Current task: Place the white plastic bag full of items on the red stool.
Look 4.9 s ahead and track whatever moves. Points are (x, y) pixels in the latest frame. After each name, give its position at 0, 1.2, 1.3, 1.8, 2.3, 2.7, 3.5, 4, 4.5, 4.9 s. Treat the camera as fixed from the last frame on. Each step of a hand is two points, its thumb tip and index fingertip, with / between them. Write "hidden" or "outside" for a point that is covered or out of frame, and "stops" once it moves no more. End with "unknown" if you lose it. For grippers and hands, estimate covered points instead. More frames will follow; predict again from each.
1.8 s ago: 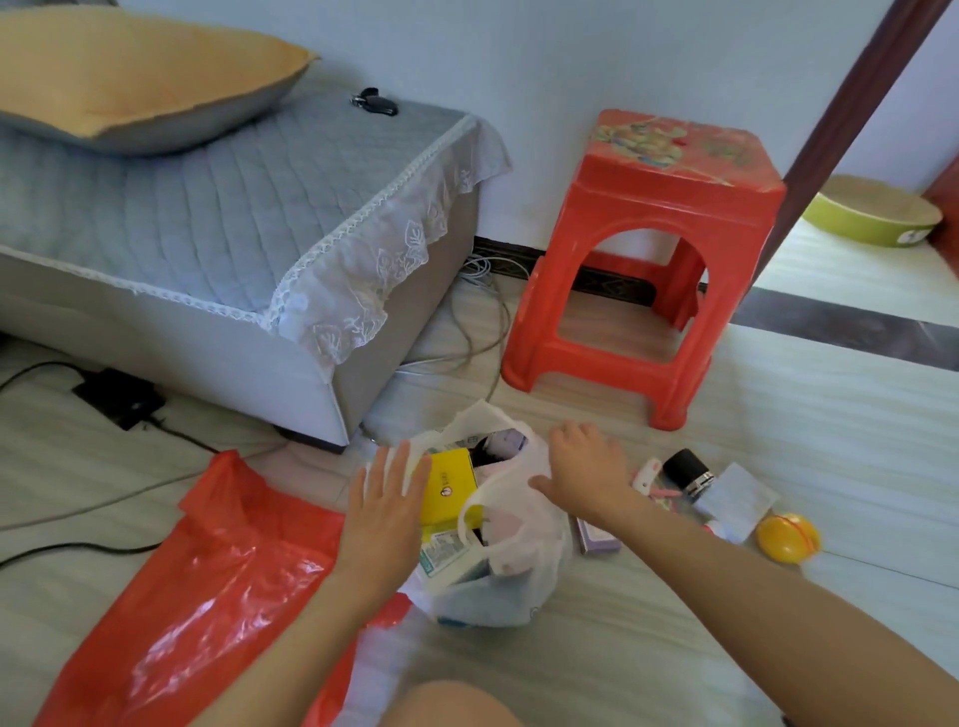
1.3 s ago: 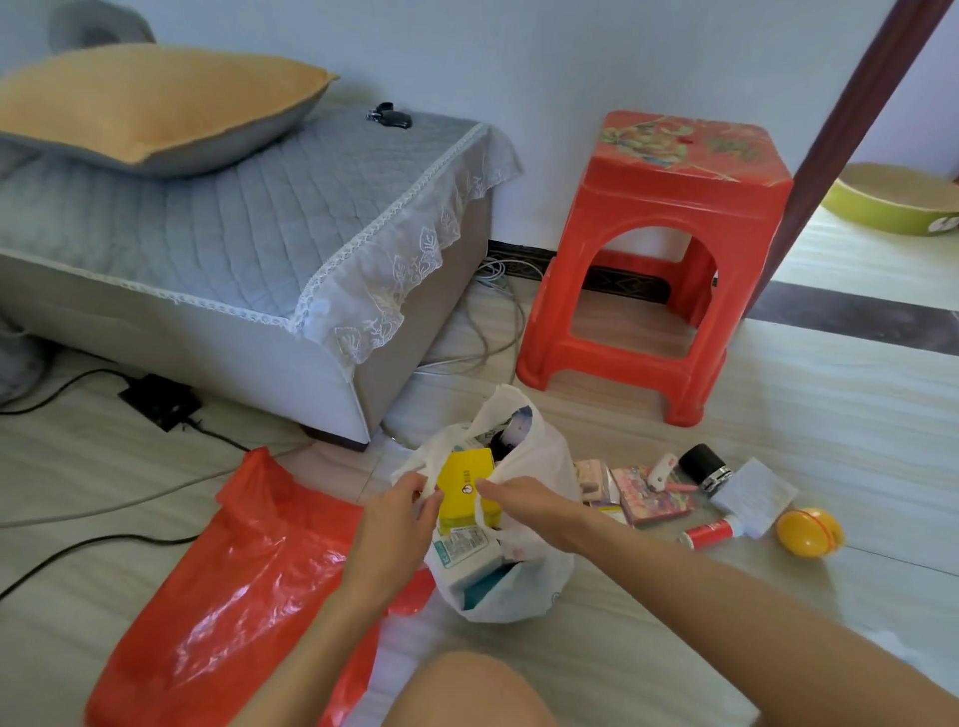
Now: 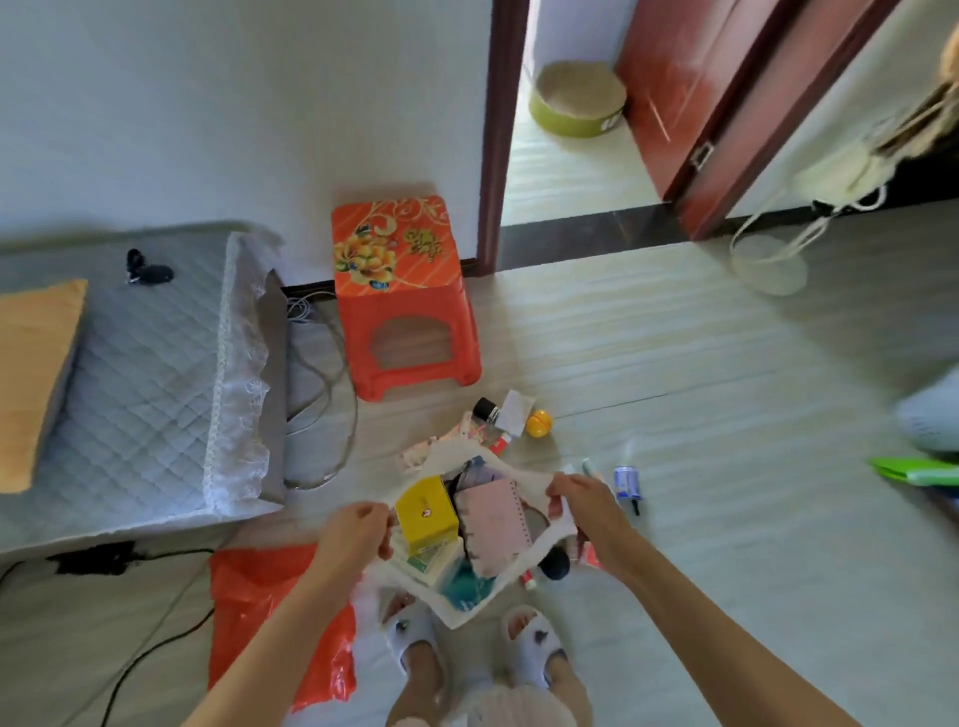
white plastic bag: (468, 528) outside outside (929, 254) (726, 198) (576, 196) (369, 211) (369, 218) (383, 223) (392, 230)
left hand: (386, 511)/(398, 528) outside outside outside (796, 119)/(822, 105) (618, 83)/(637, 73) (351, 104)/(361, 84) (272, 45)/(291, 43) (292, 29)/(306, 29) (314, 29)/(328, 39)
right hand: (564, 490)/(556, 504) outside outside outside (855, 23)/(862, 44) (644, 1)/(660, 20) (354, 11)/(370, 13) (361, 23)/(366, 17) (386, 35)/(381, 34) (405, 33)/(401, 29)

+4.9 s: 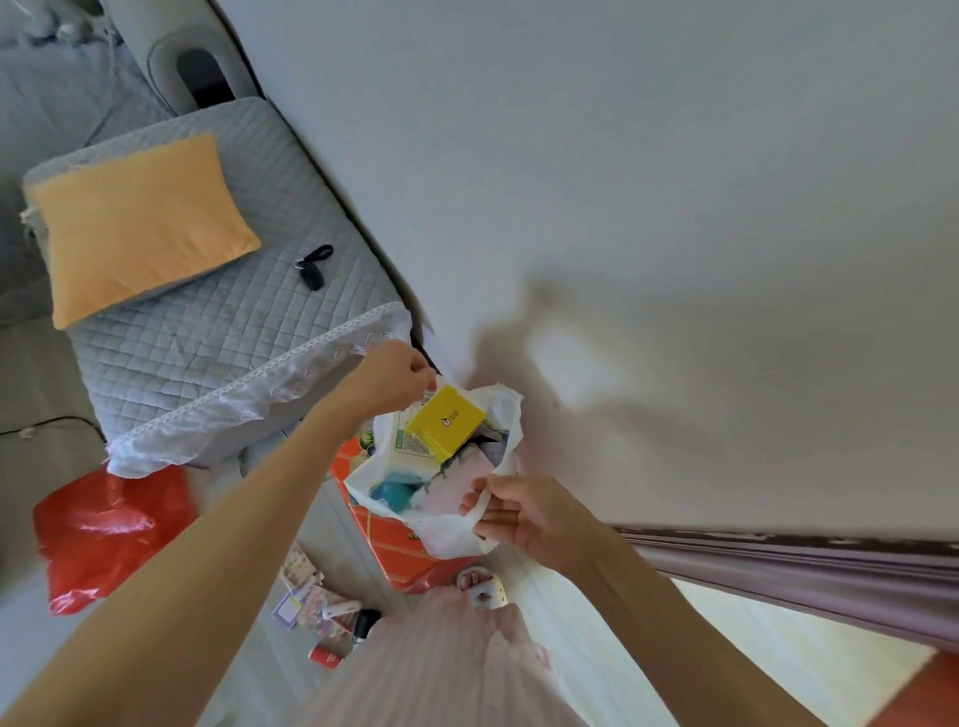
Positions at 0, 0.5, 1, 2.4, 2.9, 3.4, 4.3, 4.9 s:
white plastic bag: (437, 471) (441, 466) (443, 465) (453, 457) stops
left hand: (427, 367)/(431, 386) (427, 375)/(424, 379) (415, 404)/(414, 395) outside outside unknown
right hand: (483, 487)/(468, 490) (498, 472)/(485, 474) (499, 470)/(483, 478) outside/(323, 688) outside outside outside outside

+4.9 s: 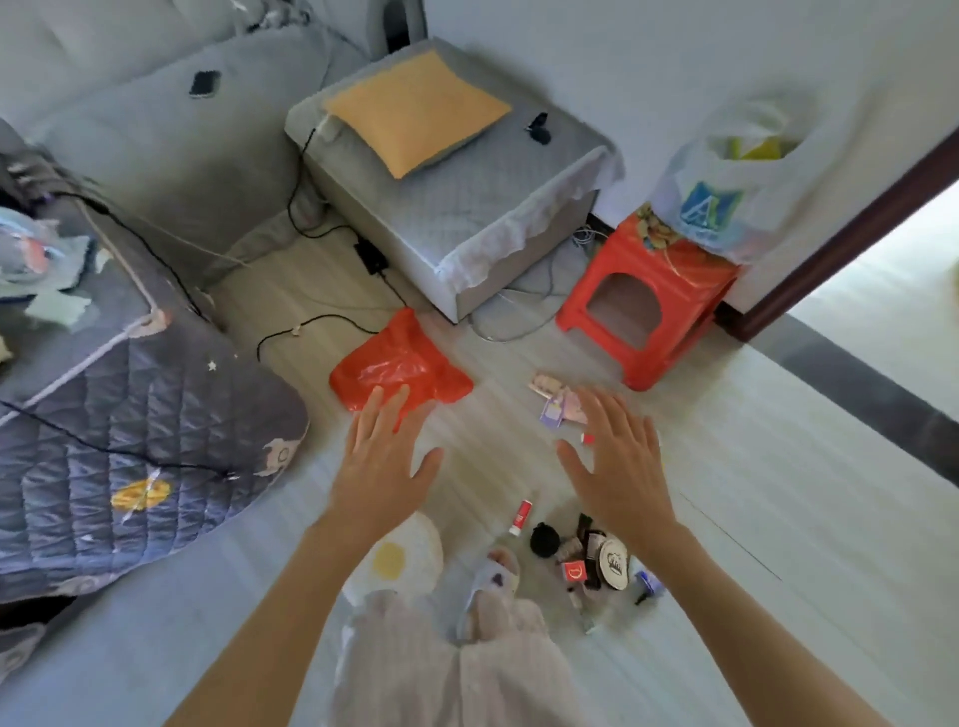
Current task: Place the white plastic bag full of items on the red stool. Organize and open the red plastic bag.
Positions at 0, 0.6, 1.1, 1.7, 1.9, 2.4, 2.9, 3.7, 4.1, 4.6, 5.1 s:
red plastic bag: (399, 369) (399, 369) (399, 369) (399, 369) (399, 369) (399, 369) (399, 369) (423, 361) (427, 365) (439, 375) (497, 375)
left hand: (435, 457)/(424, 418) (522, 303)/(520, 293) (543, 331)/(554, 320) (516, 399)/(532, 384) (498, 400)/(514, 383) (496, 368)/(515, 347) (464, 351)/(474, 334) (477, 373)/(477, 374) (480, 384)/(489, 377) (479, 384)/(486, 378) (480, 362)/(496, 352)
right hand: (557, 443)/(577, 393) (638, 363)/(671, 350) (587, 385)/(609, 383) (527, 412)/(548, 404) (506, 414)/(528, 402) (518, 387)/(535, 363) (498, 364)/(509, 345) (497, 355)/(494, 365) (494, 361)/(491, 364) (509, 364)/(505, 362) (522, 340)/(510, 341)

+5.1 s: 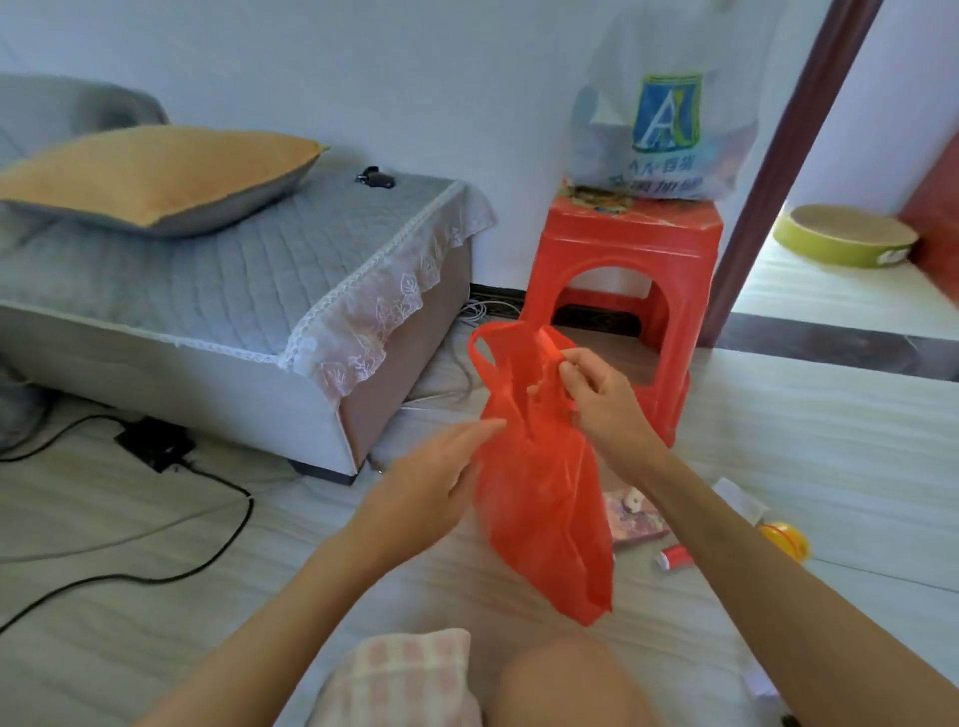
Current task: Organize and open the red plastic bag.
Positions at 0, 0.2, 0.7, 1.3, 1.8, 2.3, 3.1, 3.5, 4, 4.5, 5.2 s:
red plastic bag: (542, 472) (609, 488) (656, 578) (478, 532) (487, 507) (470, 514) (408, 492) (439, 488) (460, 519) (461, 518) (469, 517)
left hand: (482, 463)/(510, 418) (520, 412)/(526, 321) (576, 382)/(566, 408) (484, 295)/(493, 328) (375, 337)/(390, 357) (493, 432)/(502, 379) (324, 342)/(339, 347) (317, 372)/(338, 369) (461, 415)/(478, 396) (416, 377)/(430, 396) (346, 386)/(353, 411)
right hand: (553, 363)/(536, 370) (565, 363)/(547, 377) (616, 379)/(603, 387) (565, 419)/(622, 353) (600, 400)/(572, 399) (533, 339)/(521, 361) (587, 401)/(565, 388) (602, 381)/(579, 401) (528, 384)/(521, 365) (580, 391)/(564, 385) (540, 415)/(549, 393)

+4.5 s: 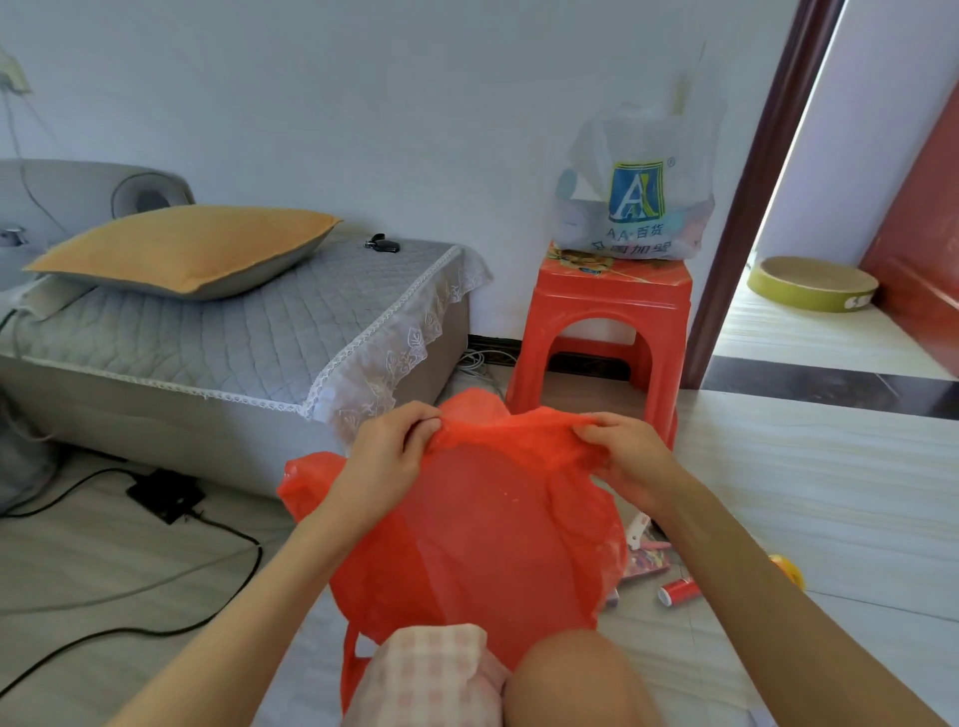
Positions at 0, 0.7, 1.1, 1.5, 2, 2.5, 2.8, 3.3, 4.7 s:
red plastic bag: (479, 532) (485, 534) (475, 532) (448, 557) (444, 515) (474, 524) (512, 531) (517, 543) (522, 536)
left hand: (435, 417)/(447, 433) (372, 427)/(380, 448) (420, 449)/(425, 432) (450, 431)/(441, 437) (400, 400)/(408, 411) (441, 437)/(434, 384) (469, 429)/(468, 429) (416, 417)/(431, 429) (460, 437)/(463, 436)
right hand: (574, 427)/(560, 422) (540, 448)/(547, 429) (552, 424)/(538, 442) (523, 434)/(550, 409) (535, 414)/(526, 428) (536, 391)/(520, 410) (530, 381)/(522, 399) (610, 445)/(591, 459) (575, 465)/(572, 463)

